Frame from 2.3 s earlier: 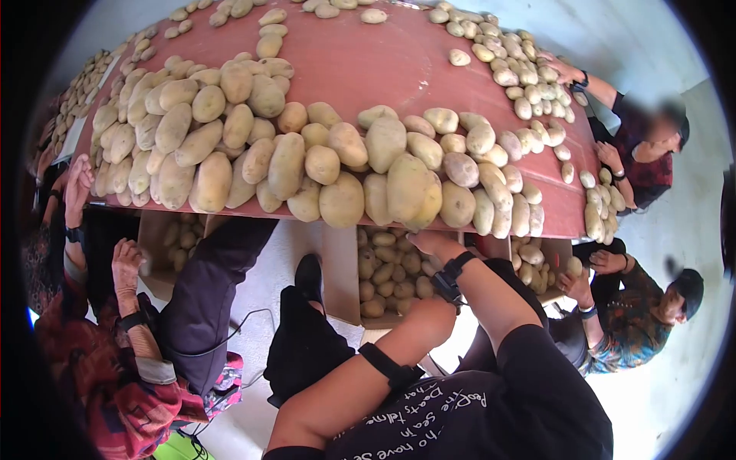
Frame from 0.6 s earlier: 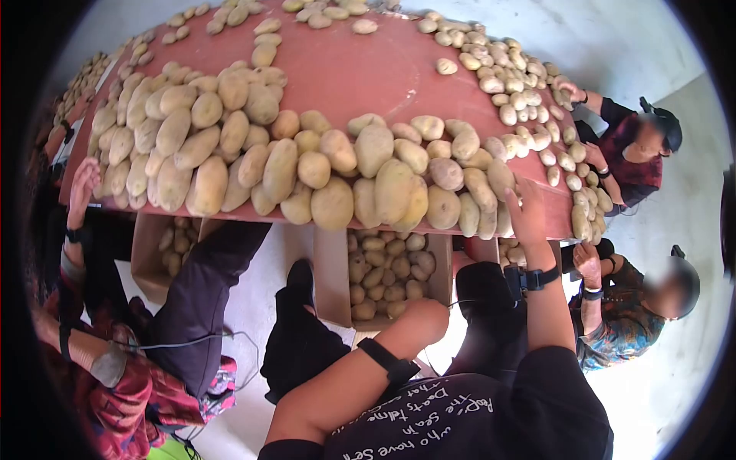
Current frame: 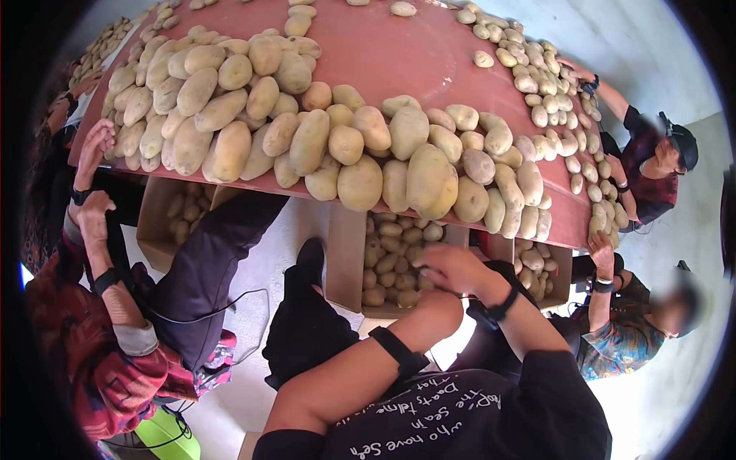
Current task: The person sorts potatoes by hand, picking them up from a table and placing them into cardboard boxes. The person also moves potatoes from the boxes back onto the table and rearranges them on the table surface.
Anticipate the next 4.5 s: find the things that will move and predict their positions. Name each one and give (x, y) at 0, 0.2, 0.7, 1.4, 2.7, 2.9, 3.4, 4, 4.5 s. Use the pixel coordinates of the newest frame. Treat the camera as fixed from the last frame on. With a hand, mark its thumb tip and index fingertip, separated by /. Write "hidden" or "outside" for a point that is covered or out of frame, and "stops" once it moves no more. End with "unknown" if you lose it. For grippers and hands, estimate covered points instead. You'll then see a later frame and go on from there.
long pale yellow potato: hidden hidden hidden (452, 269) (476, 128) stops
left hand: (449, 317)/(445, 314) (445, 305)/(436, 301) (438, 299)/(430, 284) (448, 319)/(429, 314) (437, 312)/(429, 309) (436, 309)/(426, 307) (433, 306)/(426, 306) (439, 307)/(427, 305) (443, 325)/(438, 322)
right hand: (434, 269)/(427, 258) (403, 220)/(404, 210) (414, 209)/(416, 196) (465, 280)/(461, 257) (412, 243)/(410, 242) (407, 211)/(407, 203) (400, 218)/(400, 209) (406, 228)/(407, 215) (481, 274)/(462, 244)

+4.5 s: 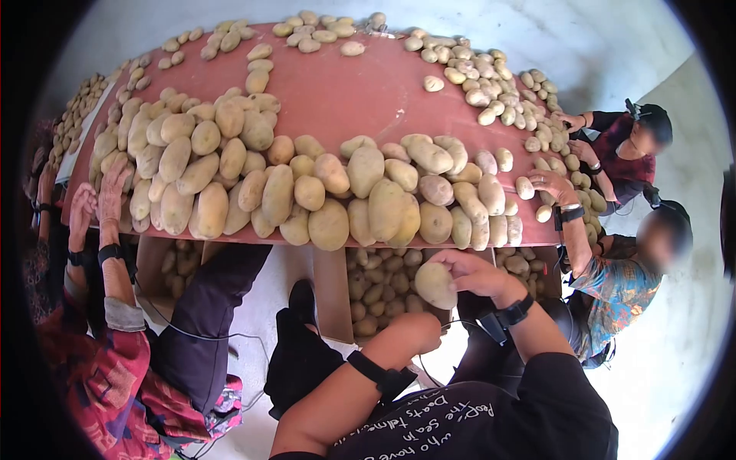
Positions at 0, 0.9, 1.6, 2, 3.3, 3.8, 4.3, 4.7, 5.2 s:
pale oval potato: (436, 284) (461, 171) stops
greenish-yellow potato: hidden hidden hidden (392, 288) (466, 210) (467, 207) (462, 207) stops
left hand: (429, 341)/(424, 340) (423, 331)/(417, 330) (413, 329)/(409, 330) (419, 330)/(418, 331) (418, 335)/(420, 331) (419, 335)/(419, 331) (424, 331)/(420, 331) (424, 331)/(421, 330) (416, 324)/(413, 325)
right hand: (450, 289)/(430, 264) (439, 281)/(427, 283) (362, 247)/(366, 240) (401, 297)/(390, 279) (461, 230)/(478, 211) (462, 226)/(480, 216) (462, 226)/(473, 208) (411, 288)/(405, 280) (375, 253)/(378, 247)

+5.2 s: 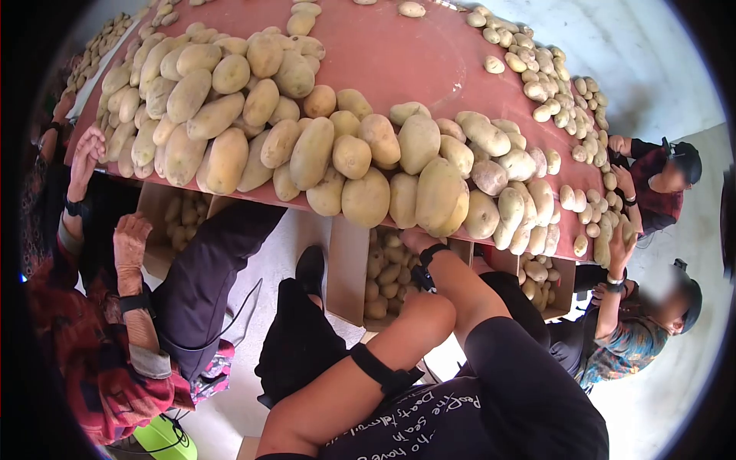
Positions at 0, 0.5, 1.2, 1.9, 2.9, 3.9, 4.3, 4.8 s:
pinkish oval potato: hidden (434, 277) (485, 197) stops
large blemished pale potato: hidden hidden hidden hidden (502, 280) (526, 173) stops
left hand: (439, 324)/(434, 323) (444, 344)/(435, 341) (442, 337)/(439, 335) (437, 334)/(432, 334) (444, 336)/(441, 336) (426, 270)/(416, 271) (446, 292)/(430, 287) (440, 305)/(424, 308)
right hand: (400, 231)/(403, 225) (454, 292)/(441, 283) (502, 231)/(507, 198) (384, 279)/(383, 260) (533, 299)/(494, 249) (406, 291)/(400, 280) (379, 299)/(373, 283) (510, 304)/(480, 269)

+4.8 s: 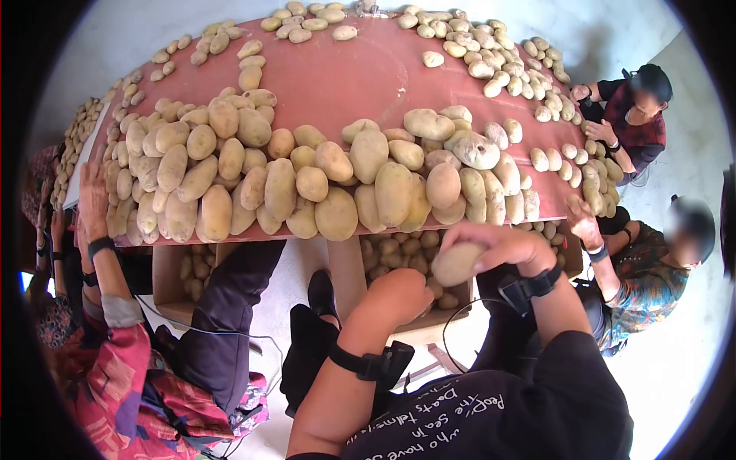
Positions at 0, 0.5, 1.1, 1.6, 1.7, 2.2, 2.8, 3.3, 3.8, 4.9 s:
large beige oval potato: (457, 263) (434, 140) stops
tan tapered potato: hidden hidden hidden hidden hidden (442, 301) (413, 156) stops
left hand: (424, 292)/(412, 298) (425, 293)/(412, 299) (409, 275)/(395, 283) (417, 281)/(404, 289) (419, 282)/(405, 291) (418, 285)/(406, 293) (418, 284)/(406, 291) (414, 279)/(404, 286) (415, 282)/(406, 291) (404, 292)/(400, 295)
right hand: (479, 274)/(447, 249) (443, 149)/(434, 119) (416, 298)/(411, 297) (386, 303)/(379, 295) (383, 306)/(376, 297) (449, 309)/(421, 299) (430, 172)/(429, 148) (423, 302)/(419, 302) (424, 313)/(412, 304) (361, 211)/(348, 189)

